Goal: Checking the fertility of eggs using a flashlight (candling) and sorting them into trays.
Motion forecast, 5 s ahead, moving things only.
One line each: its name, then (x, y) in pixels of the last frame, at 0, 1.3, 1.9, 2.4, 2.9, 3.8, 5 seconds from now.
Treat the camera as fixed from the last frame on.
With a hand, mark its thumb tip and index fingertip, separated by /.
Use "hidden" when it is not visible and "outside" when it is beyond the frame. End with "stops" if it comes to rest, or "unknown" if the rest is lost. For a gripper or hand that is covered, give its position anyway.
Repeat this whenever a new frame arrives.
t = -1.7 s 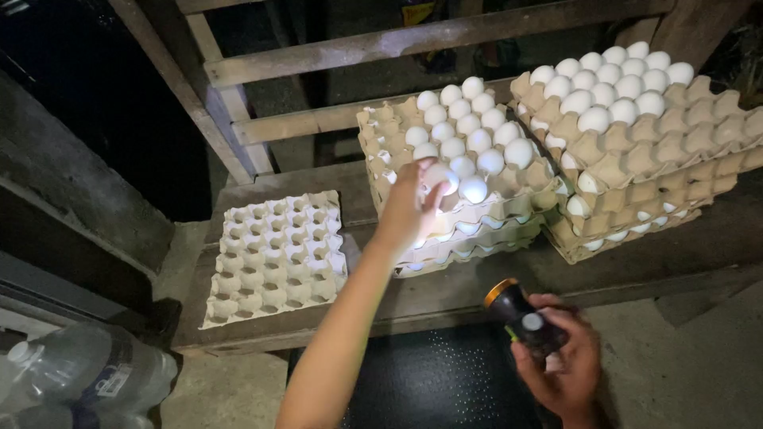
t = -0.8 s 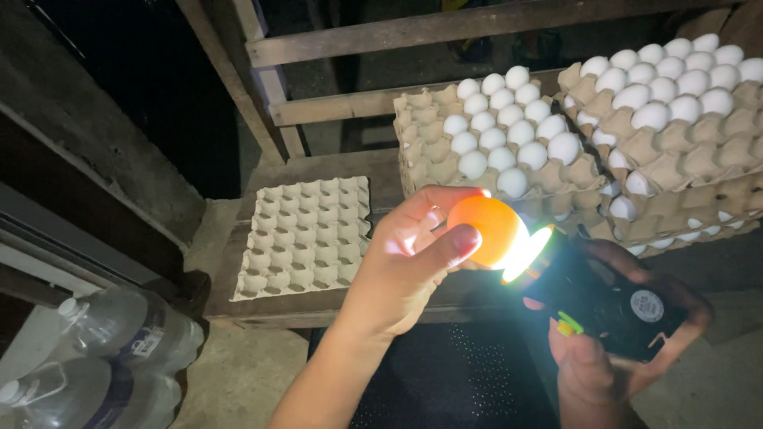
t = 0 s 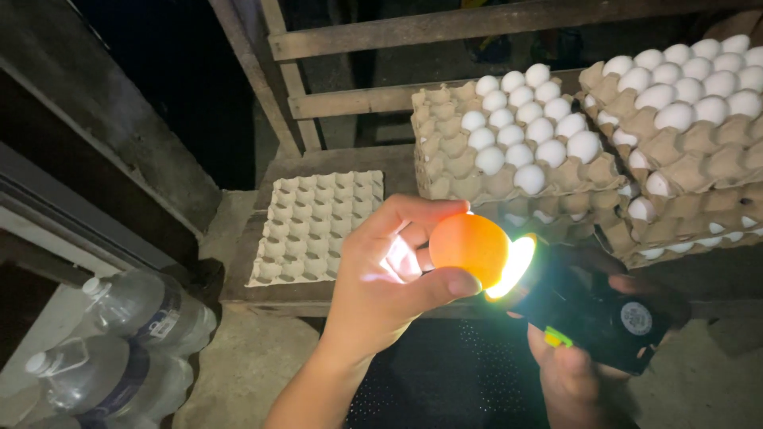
black flashlight with orange rim: (578, 307) (536, 292) (527, 279) (486, 251) (472, 262) (489, 294) (514, 296)
white egg: (470, 249) (475, 211) (469, 200) (422, 201) (367, 237) (363, 264) hidden
left hand: (470, 282)/(458, 215) (466, 205)/(477, 182) (457, 192)/(471, 177) (421, 210)/(431, 182) (381, 248)/(370, 223) (370, 278)/(367, 254) (425, 232)/(404, 191)
right hand: (564, 351)/(600, 296) (508, 318)/(576, 275) (497, 309)/(566, 267) (470, 276)/(519, 243) (466, 287)/(500, 253) (488, 316)/(524, 278) (507, 316)/(549, 280)

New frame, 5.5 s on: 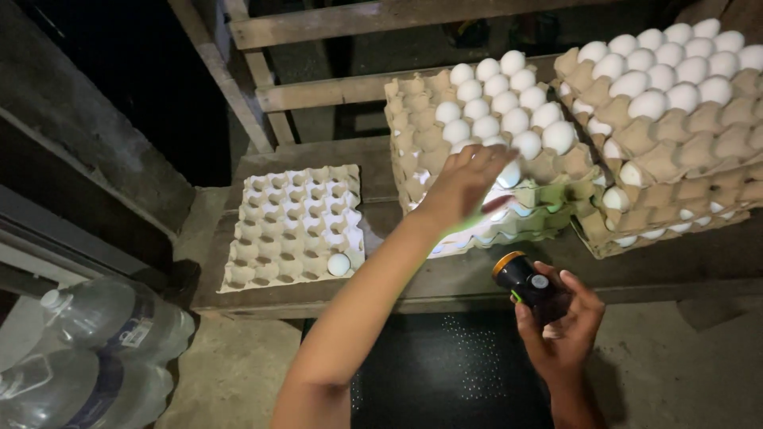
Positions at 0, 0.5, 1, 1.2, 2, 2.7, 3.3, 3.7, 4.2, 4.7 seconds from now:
black flashlight with orange rim: (529, 286) (536, 288) (536, 285) (533, 283) (530, 278) (515, 294) (513, 284) (523, 285) (534, 289) (546, 286)
white egg: (509, 174) (507, 174) (509, 162) (504, 154) (480, 186) (479, 204) (472, 205) (477, 207) (499, 220) (516, 221)
left hand: (512, 201)/(517, 150) (508, 191)/(500, 157) (514, 181)/(504, 145) (513, 172)/(499, 135) (472, 183)/(474, 164) (473, 218)/(483, 163) (468, 231)/(468, 162) (479, 246)/(449, 186) (492, 262)/(452, 201) (512, 267)/(470, 205)
right hand: (521, 307)/(567, 276) (526, 308)/(574, 277) (527, 306)/(572, 277) (523, 305)/(564, 276) (510, 300)/(561, 274) (481, 312)/(554, 286) (474, 297)/(556, 270) (479, 293)/(566, 266) (486, 291)/(575, 274) (504, 277)/(576, 270)

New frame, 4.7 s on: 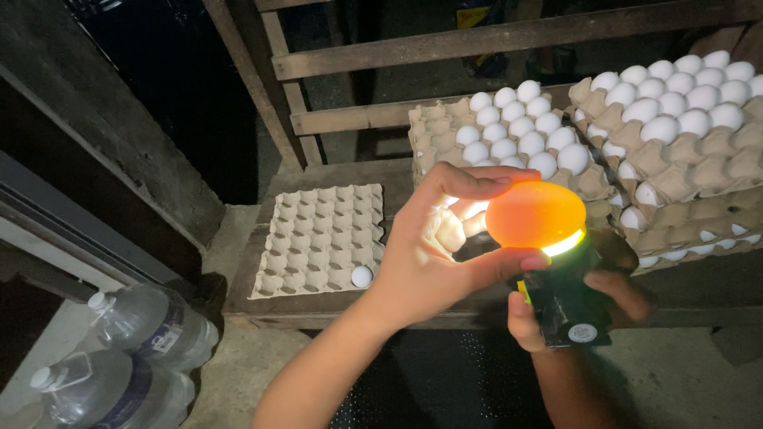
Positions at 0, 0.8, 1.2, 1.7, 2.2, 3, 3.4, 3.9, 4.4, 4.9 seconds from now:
black flashlight with orange rim: (564, 293) (538, 252) (529, 248) (525, 248) (520, 247) (450, 228) (449, 234) (459, 241) (469, 241) (480, 245)
white egg: (535, 217) (501, 191) (494, 190) (488, 193) (479, 193) (397, 198) (338, 244) (331, 274) (334, 277) (336, 281)
left hand: (532, 266)/(493, 209) (511, 228)/(469, 183) (502, 224)/(466, 181) (497, 222)/(465, 182) (490, 222)/(459, 182) (409, 213)/(388, 190) (348, 257)/(336, 237) (339, 284)/(335, 264) (334, 290)/(337, 268) (338, 289)/(343, 251)
right hand: (523, 284)/(593, 277) (505, 271)/(563, 242) (497, 268)/(554, 238) (497, 270)/(550, 237) (492, 270)/(546, 237) (437, 261)/(470, 222) (438, 259)/(462, 225) (449, 264)/(472, 229) (457, 264)/(481, 231) (466, 268)/(491, 236)

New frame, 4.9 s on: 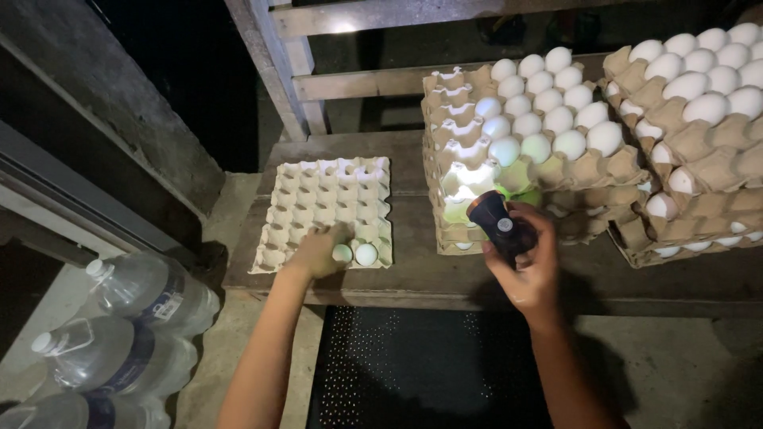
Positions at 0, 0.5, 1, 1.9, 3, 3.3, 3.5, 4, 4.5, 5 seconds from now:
black flashlight with orange rim: (501, 225) (535, 235) (554, 237) (556, 235) (615, 251) (598, 242) (585, 239) (566, 241) stops
white egg: (504, 150) (504, 150) (509, 153) (508, 147) (631, 166) (617, 156) (593, 155) (584, 170) (590, 173) (588, 178)
left hand: (345, 265)/(351, 226) (472, 179)/(479, 156) (504, 169)/(508, 133) (498, 164)/(510, 139) (599, 187)/(612, 107) (583, 183)/(599, 94) (566, 178)/(577, 97) (560, 210)/(570, 108) (557, 217)/(574, 120) (558, 220)/(585, 117)
right hand: (484, 249)/(514, 216) (518, 256)/(552, 226) (538, 258)/(573, 225) (538, 257)/(574, 223) (576, 275)/(671, 243) (551, 266)/(651, 232) (540, 261)/(627, 228) (521, 255)/(609, 224) (519, 256)/(608, 222) (518, 256)/(602, 222)

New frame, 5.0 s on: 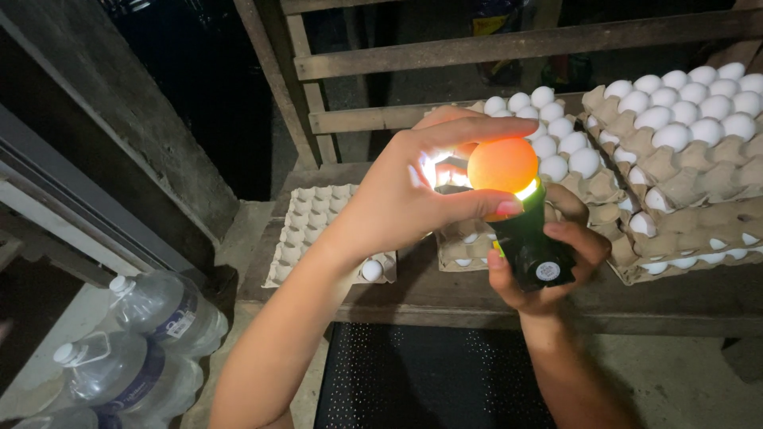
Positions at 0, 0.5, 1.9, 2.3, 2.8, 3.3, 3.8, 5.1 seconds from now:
black flashlight with orange rim: (531, 240) (531, 248) (437, 235) (450, 250) (459, 252) (486, 252) (567, 267) (550, 248)
white egg: (502, 166) (498, 179) (331, 233) (324, 258) (328, 267) stops
white egg: (491, 154) (491, 154) (491, 154) (491, 154) (491, 154) (491, 154) hidden (511, 178)
left hand: (509, 212)/(524, 133) (507, 225)/(528, 153) (344, 244)/(339, 223) (335, 269)/(330, 247) (333, 277)/(334, 255) (354, 235)/(351, 216) (500, 174)/(506, 147) (512, 187)/(510, 160)
right hand: (493, 255)/(558, 222) (495, 263)/(558, 236) (433, 258)/(447, 226) (442, 269)/(458, 239) (451, 271)/(469, 241) (475, 271)/(499, 241) (547, 281)/(585, 259) (534, 268)/(568, 243)

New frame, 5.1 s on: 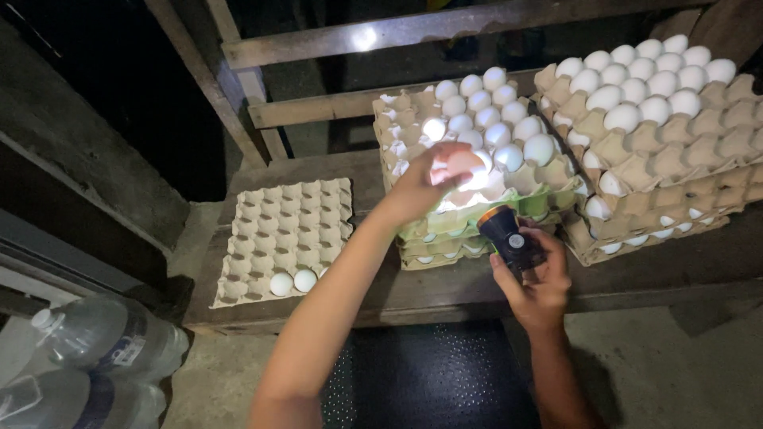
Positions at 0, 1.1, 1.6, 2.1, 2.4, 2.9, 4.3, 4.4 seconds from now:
black flashlight with orange rim: (509, 238) (506, 230) (515, 237) (510, 232) (507, 226) (504, 232) (428, 209) (414, 209)
white egg: (465, 167) (449, 176) (450, 176) (453, 170) (448, 164) (448, 167) (363, 183) (351, 189)
left hand: (467, 177)/(463, 147) (449, 204)/(445, 148) (456, 221)/(421, 165) (463, 217)/(421, 158) (460, 208)/(419, 149) (458, 209)/(421, 152) (372, 213)/(352, 161) (360, 215)/(343, 169)
right hand: (495, 260)/(526, 232) (483, 260)/(534, 223) (479, 264)/(535, 224) (470, 252)/(529, 217) (466, 249)/(526, 210) (465, 258)/(522, 216) (426, 240)/(436, 196) (413, 238)/(424, 198)

